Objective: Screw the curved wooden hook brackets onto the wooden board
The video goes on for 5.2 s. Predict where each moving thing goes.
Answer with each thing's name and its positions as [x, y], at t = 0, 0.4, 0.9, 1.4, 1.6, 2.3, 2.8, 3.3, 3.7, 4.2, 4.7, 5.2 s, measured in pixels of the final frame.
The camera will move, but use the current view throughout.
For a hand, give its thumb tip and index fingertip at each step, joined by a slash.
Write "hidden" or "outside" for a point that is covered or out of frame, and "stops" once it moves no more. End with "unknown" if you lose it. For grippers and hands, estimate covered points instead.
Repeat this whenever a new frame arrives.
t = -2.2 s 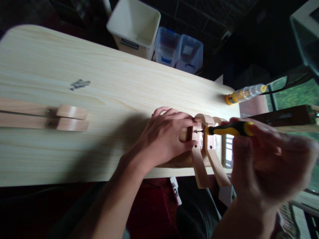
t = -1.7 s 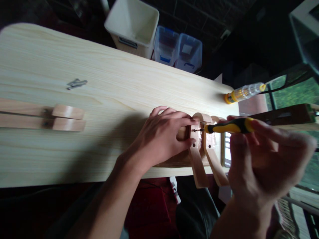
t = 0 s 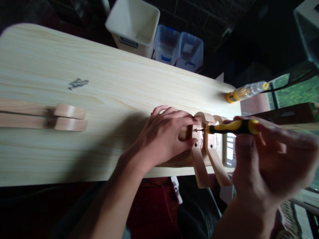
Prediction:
yellow and black screwdriver: [231, 128] [231, 127] [233, 129] [231, 130] [231, 129] [232, 128] [235, 130] [243, 135] [238, 126] [235, 124] [240, 131] [248, 138]
left hand: [196, 140]/[200, 127] [196, 140]/[200, 126] [196, 139]/[199, 126] [196, 140]/[200, 126] [195, 140]/[200, 126] [196, 138]/[200, 124] [197, 140]/[201, 126] [196, 140]/[201, 126] [197, 140]/[201, 126] [199, 141]/[199, 127] [199, 141]/[198, 128] [199, 140]/[193, 120]
right hand: [229, 139]/[279, 131] [230, 137]/[277, 130] [229, 139]/[278, 128] [227, 139]/[281, 133] [232, 139]/[274, 129] [238, 139]/[268, 135] [235, 144]/[254, 139] [242, 149]/[257, 144] [245, 138]/[260, 132] [243, 142]/[254, 115] [245, 145]/[253, 123] [252, 147]/[249, 122]

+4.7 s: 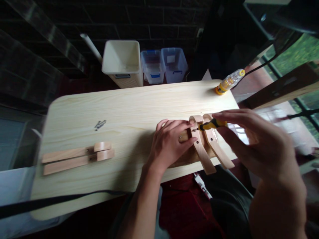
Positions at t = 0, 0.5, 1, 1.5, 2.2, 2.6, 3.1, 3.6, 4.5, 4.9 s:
yellow and black screwdriver: [210, 125] [214, 129] [220, 133] [224, 134] [222, 133] [224, 132] [229, 134] [230, 133] [234, 134] [236, 133]
left hand: [197, 138]/[193, 127] [198, 137]/[188, 123] [194, 136]/[187, 126] [193, 134]/[186, 128] [193, 134]/[186, 127] stops
right hand: [219, 132]/[213, 118] [218, 133]/[209, 119] [219, 138]/[212, 128] [226, 140]/[216, 130] [225, 138]/[217, 127] [230, 136]/[217, 126] [233, 137]/[220, 127] [235, 134]/[222, 125] [237, 134]/[230, 129] [239, 134]/[235, 129]

